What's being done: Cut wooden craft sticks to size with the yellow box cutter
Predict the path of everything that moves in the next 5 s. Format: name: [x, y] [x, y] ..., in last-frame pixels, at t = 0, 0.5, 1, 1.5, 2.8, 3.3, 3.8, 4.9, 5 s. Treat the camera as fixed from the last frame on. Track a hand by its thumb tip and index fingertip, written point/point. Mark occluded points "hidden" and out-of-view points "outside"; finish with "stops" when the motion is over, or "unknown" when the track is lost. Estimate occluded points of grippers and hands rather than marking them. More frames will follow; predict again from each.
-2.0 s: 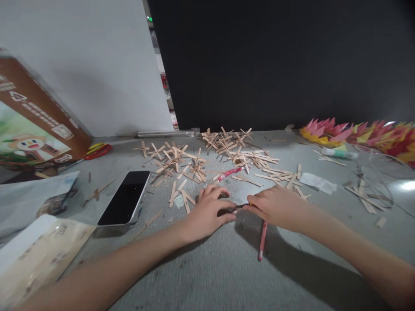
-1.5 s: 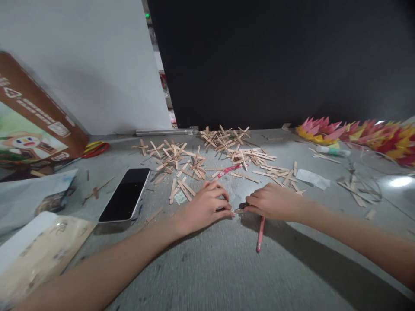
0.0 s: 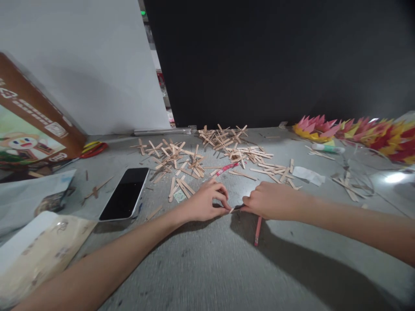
yellow and black box cutter: [247, 205] [246, 207] [254, 200] [251, 207] [251, 207] [251, 207] [245, 208] [237, 193] [238, 193]
short wooden craft stick: [233, 209] [231, 211] [237, 211] [234, 211] [234, 211] [233, 212] [232, 211] [216, 178] [216, 179]
left hand: [231, 213]/[229, 214] [231, 214]/[229, 215] [232, 214]/[228, 215] [232, 214]/[229, 214] [231, 214]/[228, 215] [231, 213]/[229, 215] [232, 214]/[229, 215] [223, 187]/[221, 175] [222, 187]/[221, 175]
right hand: [250, 208]/[252, 209] [254, 204]/[255, 212] [246, 202]/[257, 207] [246, 209]/[256, 208] [245, 210]/[255, 209] [245, 210]/[254, 209] [256, 207]/[252, 217] [228, 190]/[231, 196] [229, 191]/[232, 197]

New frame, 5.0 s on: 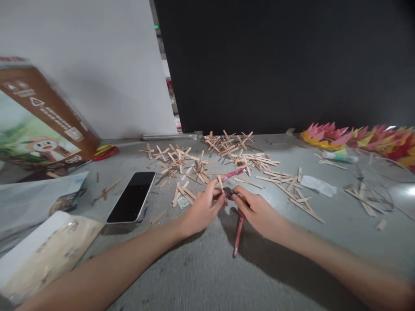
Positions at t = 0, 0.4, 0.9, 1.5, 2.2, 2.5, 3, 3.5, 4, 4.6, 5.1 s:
yellow and black box cutter: [243, 201] [245, 212] [249, 215] [249, 214] [242, 201] [238, 207] [237, 210] [237, 211] [236, 213] [241, 206] [242, 205]
short wooden craft stick: [221, 186] [222, 186] [223, 187] [222, 188] [228, 189] [228, 191] [231, 190] [231, 191] [233, 193] stops
left hand: [227, 194]/[226, 182] [228, 195]/[227, 181] [229, 196]/[227, 184] [229, 197]/[227, 185] [234, 208]/[230, 193] [234, 210]/[231, 194] [236, 216]/[237, 190] [236, 216]/[237, 183] [235, 218]/[242, 194] [232, 214]/[232, 217] [230, 216]/[234, 214]
right hand: [234, 198]/[236, 205] [232, 197]/[237, 208] [233, 196]/[236, 206] [234, 191]/[236, 203] [232, 198]/[232, 196] [238, 204]/[231, 201] [240, 205]/[232, 197] [239, 208]/[235, 206] [236, 211]/[235, 210] [236, 205]/[234, 206] [238, 206]/[232, 205]

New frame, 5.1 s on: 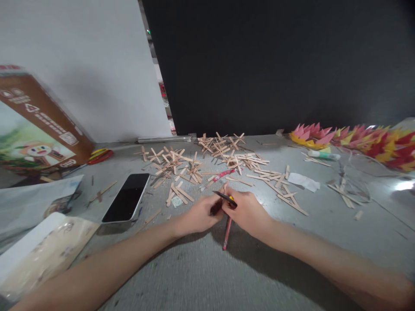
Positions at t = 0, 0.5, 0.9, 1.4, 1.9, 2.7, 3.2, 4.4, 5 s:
yellow and black box cutter: [231, 202] [232, 195] [235, 190] [234, 194] [236, 191] [230, 196] [230, 199] [230, 200] [241, 215]
short wooden craft stick: [224, 192] [223, 196] [221, 194] [219, 191] [218, 188] [210, 185] [214, 190] stops
left hand: [221, 212]/[225, 210] [223, 213]/[230, 207] [225, 210]/[230, 191] [226, 209]/[221, 179] [224, 202]/[220, 181] [220, 194]/[212, 175] [219, 198]/[218, 178] stops
right hand: [228, 203]/[223, 202] [228, 202]/[228, 204] [229, 198]/[226, 204] [224, 193]/[226, 199] [224, 189]/[225, 195] [227, 197]/[227, 202] [232, 203]/[228, 205] [233, 206]/[227, 208] [224, 198]/[227, 207]

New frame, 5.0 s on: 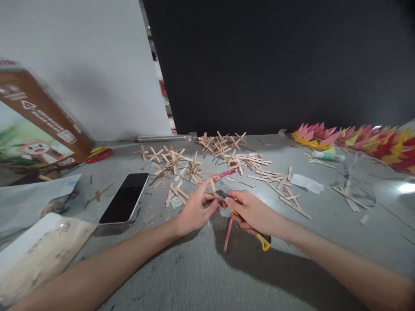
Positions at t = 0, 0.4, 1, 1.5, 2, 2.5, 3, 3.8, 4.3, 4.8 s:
yellow and black box cutter: [243, 218] [246, 217] [249, 210] [236, 201] [234, 201] [230, 196] [231, 195] [250, 195] [240, 201] [239, 202]
short wooden craft stick: [214, 189] [214, 189] [212, 187] [219, 191] [219, 190] [214, 187] [214, 186] [227, 198] [223, 203] [223, 205]
left hand: [221, 199]/[219, 180] [220, 198]/[217, 179] [221, 194]/[217, 180] [228, 209]/[222, 184] [225, 207]/[222, 186] [219, 197]/[218, 184] [219, 198]/[219, 183] [227, 210]/[221, 214] [228, 213]/[228, 198] [228, 213]/[228, 199]
right hand: [225, 200]/[227, 210] [225, 197]/[227, 205] [228, 191]/[227, 200] [224, 199]/[221, 196] [223, 198]/[222, 195] [229, 199]/[224, 197] [229, 198]/[224, 197] [245, 198]/[249, 200] [237, 203]/[243, 204] [235, 204]/[244, 207]

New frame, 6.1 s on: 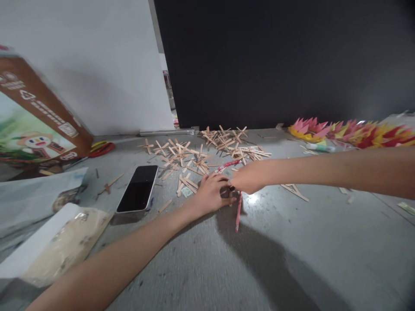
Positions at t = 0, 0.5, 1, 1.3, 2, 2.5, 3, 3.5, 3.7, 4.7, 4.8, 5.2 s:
yellow and black box cutter: [237, 187] [257, 189] [241, 190] [258, 190] [247, 170] [242, 188] [239, 194] [243, 184] [245, 188] [236, 179] [237, 176] [238, 181]
short wooden craft stick: [230, 192] [231, 188] [230, 188] [230, 189] [229, 191] [230, 183] [230, 186] [231, 185] [231, 189] [211, 166] stops
left hand: [237, 202]/[233, 190] [238, 200]/[231, 191] [237, 199]/[230, 192] [237, 200]/[230, 192] [236, 204]/[230, 184] [232, 197]/[231, 177] [229, 197]/[232, 178] [230, 192]/[226, 173] [232, 196]/[230, 179] [220, 171]/[212, 174] stops
right hand: [243, 191]/[248, 192] [240, 193]/[251, 199] [245, 197]/[250, 198] [235, 197]/[247, 198] [237, 175]/[241, 178] [235, 188]/[235, 190] [236, 192]/[234, 193] [235, 187]/[231, 173] [237, 188]/[231, 185] [234, 183]/[228, 173] [236, 181]/[229, 170] [236, 184]/[226, 173]

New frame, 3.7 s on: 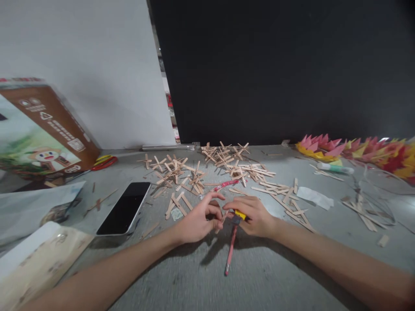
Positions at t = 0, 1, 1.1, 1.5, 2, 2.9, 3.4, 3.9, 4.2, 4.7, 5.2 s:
yellow and black box cutter: [241, 215] [231, 204] [233, 199] [232, 206] [233, 205] [230, 211] [231, 204] [230, 206] [234, 198] [236, 196] [232, 206]
short wooden craft stick: [224, 216] [205, 186] [204, 186] [203, 188] [202, 188] [206, 193] [204, 190] [204, 187] [205, 189] [206, 188] [203, 187]
left hand: [224, 225]/[224, 202] [213, 193]/[206, 196] [212, 193]/[206, 196] [211, 194]/[205, 196] [211, 194]/[204, 195] [210, 200]/[210, 192] [213, 197]/[209, 189] stops
right hand: [232, 215]/[224, 210] [229, 208]/[223, 195] [231, 206]/[223, 192] [231, 210]/[219, 196] [231, 208]/[219, 194] [230, 215]/[219, 201] [229, 208]/[219, 199] [230, 203]/[221, 196] [234, 201]/[227, 197] [236, 200]/[231, 186] [233, 210]/[221, 196]

